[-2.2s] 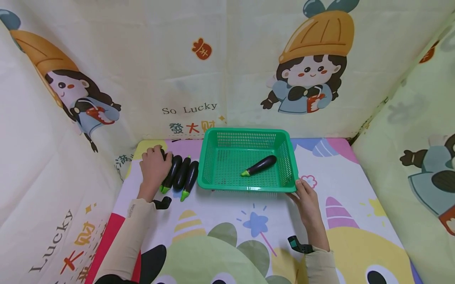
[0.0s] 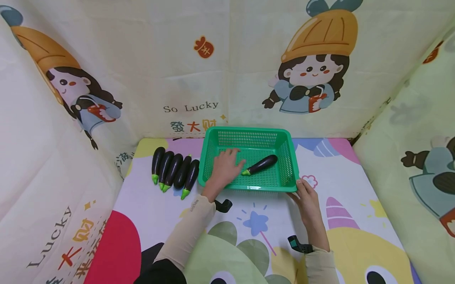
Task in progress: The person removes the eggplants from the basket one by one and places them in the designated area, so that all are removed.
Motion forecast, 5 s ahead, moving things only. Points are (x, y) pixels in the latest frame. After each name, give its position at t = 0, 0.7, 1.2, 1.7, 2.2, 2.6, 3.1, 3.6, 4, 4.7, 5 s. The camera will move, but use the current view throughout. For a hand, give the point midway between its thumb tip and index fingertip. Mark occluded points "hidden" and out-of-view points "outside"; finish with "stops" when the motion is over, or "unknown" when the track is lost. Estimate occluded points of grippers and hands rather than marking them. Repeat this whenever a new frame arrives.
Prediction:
left hand: (243, 155) (253, 166) (253, 171) (252, 172) (250, 171) (252, 167) (265, 162) (269, 163) (267, 163) (265, 158) (262, 153)

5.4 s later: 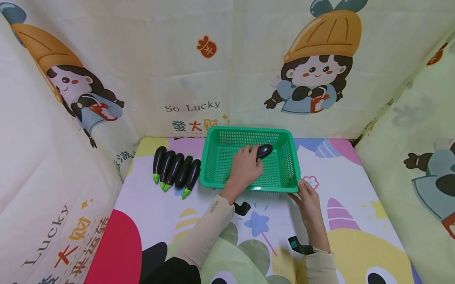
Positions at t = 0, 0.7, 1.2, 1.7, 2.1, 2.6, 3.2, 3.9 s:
dark purple eggplant: (254, 156) (241, 159) (229, 160) (211, 162) (195, 167) (175, 175) (160, 187) (161, 193)
left hand: (259, 152) (246, 155) (231, 156) (208, 158) (188, 164) (166, 173) (148, 186) (148, 192)

